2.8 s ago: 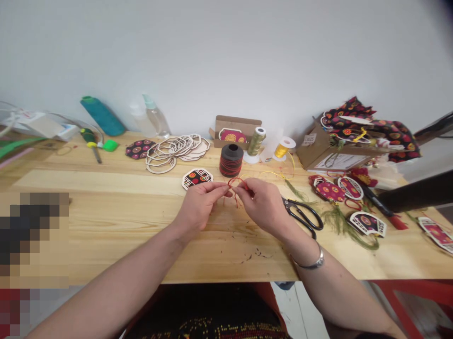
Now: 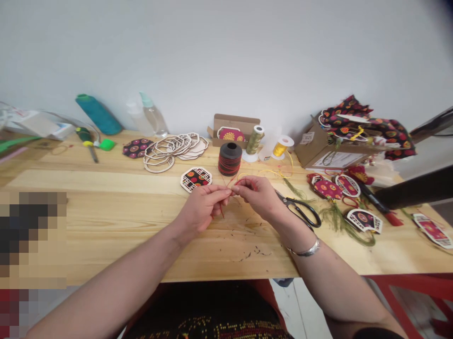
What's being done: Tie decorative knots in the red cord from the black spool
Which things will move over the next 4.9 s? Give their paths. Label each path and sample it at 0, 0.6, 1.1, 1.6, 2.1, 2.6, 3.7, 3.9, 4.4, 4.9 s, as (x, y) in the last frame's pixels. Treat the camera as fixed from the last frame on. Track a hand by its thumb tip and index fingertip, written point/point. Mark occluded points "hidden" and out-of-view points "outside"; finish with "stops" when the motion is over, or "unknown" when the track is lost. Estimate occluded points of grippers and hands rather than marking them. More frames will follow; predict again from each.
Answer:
left hand: (235, 191)/(232, 198) (231, 187)/(231, 191) (234, 197)/(235, 199) (235, 203)/(234, 200) (230, 179)/(235, 172) (234, 187)/(237, 190) (235, 188)/(237, 189) (235, 189)/(236, 191) (231, 184)/(232, 188) (229, 182)/(230, 184)
right hand: (231, 186)/(235, 194) (242, 178)/(242, 183) (243, 178)/(242, 185) (237, 178)/(243, 187) (233, 182)/(237, 189) (234, 182)/(237, 189) (233, 183)/(237, 189) (233, 183)/(237, 189) (235, 183)/(231, 185) (230, 196)/(231, 198)

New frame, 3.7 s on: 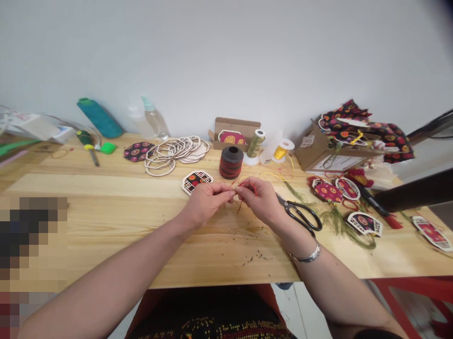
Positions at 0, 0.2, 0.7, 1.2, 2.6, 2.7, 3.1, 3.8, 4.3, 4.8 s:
right hand: (235, 187)/(239, 193) (235, 187)/(238, 193) (237, 186)/(233, 189) (232, 200)/(233, 201) (239, 186)/(237, 191) (236, 187)/(237, 193) (236, 189)/(231, 185) (237, 182)/(239, 190) (238, 179)/(238, 191) (233, 188)/(239, 194)

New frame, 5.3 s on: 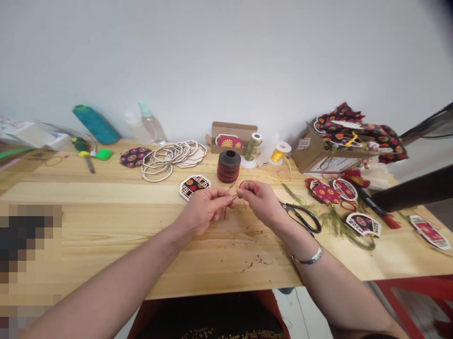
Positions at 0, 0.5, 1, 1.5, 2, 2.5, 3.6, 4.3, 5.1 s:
left hand: (236, 197)/(235, 199) (239, 203)/(238, 206) (238, 206)/(240, 210) (227, 194)/(226, 196) (238, 200)/(240, 192) (236, 198)/(238, 197) (237, 198)/(237, 199) (233, 193)/(232, 196) (229, 190)/(227, 195)
right hand: (237, 190)/(242, 197) (239, 189)/(243, 197) (236, 188)/(240, 195) (237, 188)/(242, 197) (233, 193)/(239, 201) (231, 193)/(238, 199) (232, 193)/(239, 199) (235, 190)/(236, 200) (229, 208)/(228, 208)

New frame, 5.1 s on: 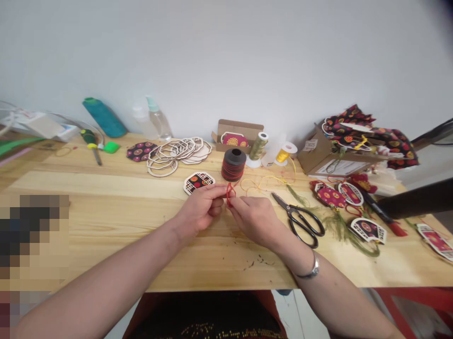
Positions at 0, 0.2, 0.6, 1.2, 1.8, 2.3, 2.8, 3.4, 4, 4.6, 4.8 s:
red cord: (231, 193) (229, 194) (234, 197) (244, 197) (243, 197) (242, 196) (242, 196) (240, 198) (244, 194) (246, 195) (244, 200)
left hand: (233, 188)/(231, 193) (232, 188)/(228, 191) (235, 192)/(234, 193) (242, 197)/(242, 198) (244, 196)/(242, 200) (240, 194)/(240, 195) (241, 195)/(241, 199) (239, 194)/(239, 198) (242, 202)/(243, 205) (234, 195)/(234, 196) (232, 191)/(232, 181)
right hand: (233, 206)/(231, 206) (226, 219)/(233, 224) (238, 191)/(237, 184) (238, 189)/(240, 196) (239, 188)/(243, 198) (237, 190)/(241, 197) (239, 190)/(244, 198) (244, 190)/(244, 192) (242, 187)/(245, 190) (242, 186)/(247, 192) (240, 188)/(245, 194)

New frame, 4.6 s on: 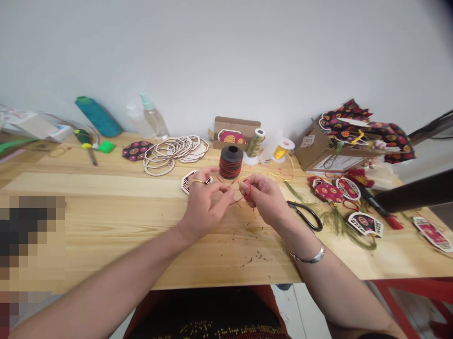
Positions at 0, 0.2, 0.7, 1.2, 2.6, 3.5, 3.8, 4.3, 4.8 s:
red cord: (243, 192) (241, 197) (240, 195) (240, 195) (230, 190) (229, 193) (235, 200) (240, 196) (234, 190)
left hand: (231, 192)/(231, 193) (229, 189)/(229, 178) (238, 194)/(241, 189) (236, 194)/(239, 191) (230, 185)/(230, 188) (234, 189)/(232, 191) (241, 199)/(240, 203) (241, 202)/(241, 207) (236, 192)/(237, 194)
right hand: (239, 183)/(244, 190) (237, 185)/(242, 191) (235, 189)/(239, 195) (234, 189)/(239, 195) (234, 193)/(232, 197) (234, 190)/(232, 180) (233, 190)/(236, 194) (241, 180)/(243, 190) (231, 188)/(227, 195)

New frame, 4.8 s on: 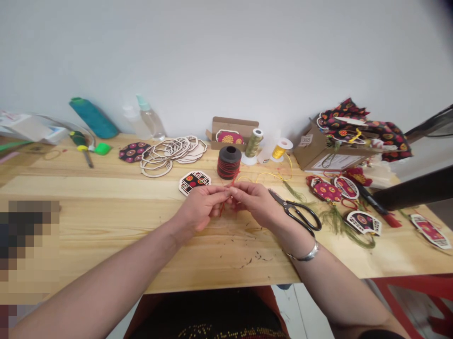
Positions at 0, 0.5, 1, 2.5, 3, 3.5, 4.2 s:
left hand: (234, 193)/(235, 195) (236, 194)/(235, 200) (236, 194)/(235, 200) (237, 202)/(238, 206) (222, 188)/(224, 185) (235, 194)/(236, 189) (236, 195)/(237, 194)
right hand: (230, 189)/(226, 196) (230, 191)/(230, 194) (232, 187)/(236, 193) (238, 184)/(238, 193) (235, 187)/(240, 192) (234, 189)/(237, 196) (232, 190)/(239, 195)

